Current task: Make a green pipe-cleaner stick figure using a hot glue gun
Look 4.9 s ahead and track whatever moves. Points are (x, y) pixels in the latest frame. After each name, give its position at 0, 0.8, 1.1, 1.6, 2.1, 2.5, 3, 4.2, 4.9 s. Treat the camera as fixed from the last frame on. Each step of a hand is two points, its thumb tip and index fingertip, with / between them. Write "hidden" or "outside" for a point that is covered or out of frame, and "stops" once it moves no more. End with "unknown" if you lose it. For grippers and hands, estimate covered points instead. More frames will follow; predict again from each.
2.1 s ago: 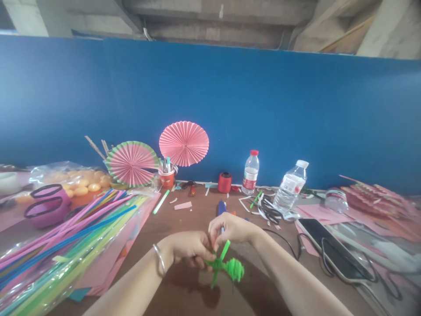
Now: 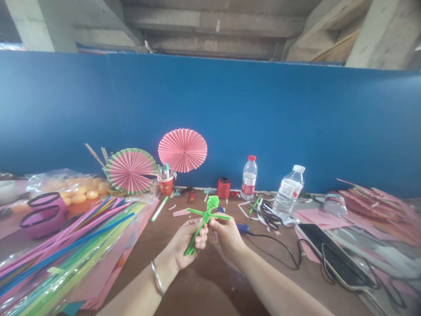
left hand: (208, 222)/(206, 228) (207, 220)/(207, 230) (209, 228)/(204, 235) (208, 221)/(209, 222) (204, 217)/(205, 219) (205, 216)/(205, 222) (206, 217)/(208, 218) (203, 216)/(203, 216) (205, 219)/(204, 225)
right hand: (209, 222)/(209, 223) (211, 218)/(212, 220) (210, 222)/(212, 224) (214, 217)/(217, 223) (208, 224)/(206, 228) (208, 220)/(208, 224) (209, 217)/(211, 222) (207, 220)/(204, 224) (209, 233)/(210, 238)

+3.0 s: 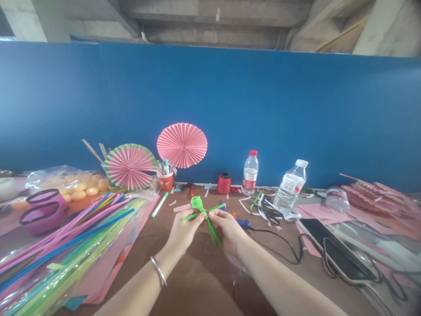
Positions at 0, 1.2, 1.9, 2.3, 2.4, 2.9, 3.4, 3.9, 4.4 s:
right hand: (209, 213)/(211, 218) (207, 216)/(204, 220) (209, 229)/(210, 234) (209, 230)/(209, 236) (209, 230)/(209, 236) (210, 216)/(209, 221) (210, 214)/(209, 221) (207, 215)/(207, 221) (207, 215)/(205, 223)

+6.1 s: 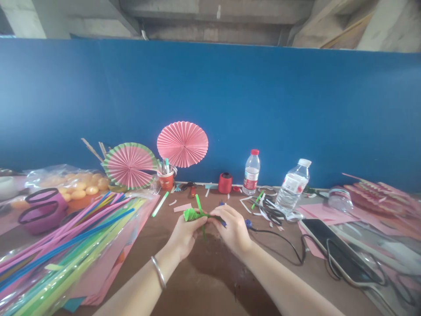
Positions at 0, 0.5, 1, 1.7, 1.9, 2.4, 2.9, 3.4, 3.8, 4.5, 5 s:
green pipe-cleaner stick figure: (201, 214) (199, 213) (199, 214) (188, 208) (188, 208) (186, 207) (185, 206) (191, 209) (193, 212) stops
blue hot glue gun: (234, 216) (234, 216) (234, 216) (224, 217) (226, 212) (236, 205) (238, 205) (235, 215) (231, 220) stops
left hand: (207, 218)/(205, 214) (206, 215)/(203, 214) (206, 216)/(205, 215) (192, 208)/(189, 206) (192, 207)/(189, 205) (189, 207)/(187, 209) (189, 206)/(187, 208) (194, 209)/(191, 205) (197, 212)/(195, 208) stops
right hand: (212, 219)/(210, 217) (213, 220)/(209, 219) (211, 224)/(209, 225) (238, 228)/(229, 215) (236, 221)/(231, 215) (238, 221)/(232, 211) (237, 220)/(232, 211) (231, 222)/(229, 227) (227, 226)/(225, 230) (226, 227)/(228, 234) (225, 228)/(227, 230)

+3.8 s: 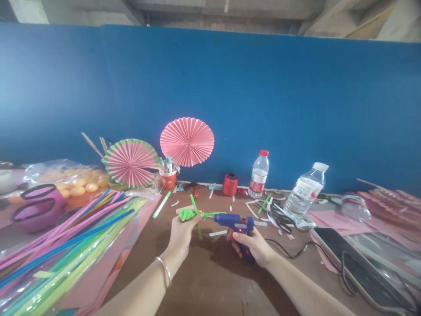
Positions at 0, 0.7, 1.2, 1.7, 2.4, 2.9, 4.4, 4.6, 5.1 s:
green pipe-cleaner stick figure: (197, 215) (197, 216) (197, 216) (197, 217) (197, 216) (197, 216) (187, 209) stops
blue hot glue gun: (239, 226) (238, 228) (237, 228) (237, 228) (238, 228) (236, 228) (244, 213) (247, 210) (251, 206)
left hand: (202, 216)/(199, 211) (203, 216)/(201, 213) (203, 217)/(201, 213) (203, 216)/(201, 213) (203, 216)/(201, 213) (202, 215)/(200, 212) (189, 209)/(186, 211) stops
right hand: (235, 233)/(232, 237) (233, 235)/(235, 242) (232, 236)/(233, 237) (232, 236)/(234, 240) (232, 237)/(235, 241) (232, 235)/(233, 239) (242, 233)/(242, 223) (240, 232)/(244, 221) (248, 232)/(248, 218)

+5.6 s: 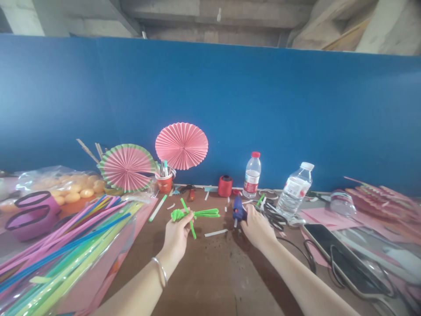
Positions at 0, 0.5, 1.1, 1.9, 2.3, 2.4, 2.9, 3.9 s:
green pipe-cleaner stick figure: (190, 215) (204, 227) (206, 229) (208, 229) (209, 230) stops
blue hot glue gun: (239, 211) (245, 217) stops
left hand: (193, 214)/(190, 210) (209, 226)/(206, 226) (212, 229)/(211, 227) (215, 230)/(213, 227) (215, 231)/(214, 227) (215, 231)/(214, 227) (216, 232)/(216, 228) (218, 235)/(215, 229)
right hand: (248, 220)/(246, 212) (220, 237)/(216, 225) (220, 237)/(218, 232) (220, 237)/(220, 236) (220, 236)/(221, 238) (220, 236)/(221, 238) (221, 235)/(222, 238) (221, 235)/(222, 241)

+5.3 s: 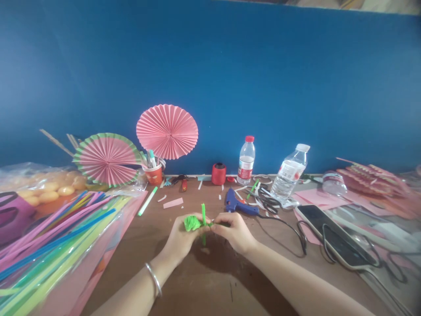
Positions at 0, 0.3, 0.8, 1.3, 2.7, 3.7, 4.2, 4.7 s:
green pipe-cleaner stick figure: (203, 224) (203, 224) (203, 223) (203, 222) (199, 218) (202, 222) (210, 214) (208, 220)
left hand: (210, 228)/(209, 223) (210, 228)/(209, 224) (210, 229)/(210, 224) (210, 227)/(209, 223) (206, 221)/(204, 219) (200, 214)/(201, 218) (200, 219)/(200, 212) (200, 217)/(202, 219)
right hand: (213, 227)/(214, 234) (213, 227)/(214, 233) (212, 227)/(214, 234) (212, 226)/(215, 233) (213, 226)/(210, 216) (204, 235)/(204, 241) (206, 223)/(206, 233) (216, 214)/(219, 209)

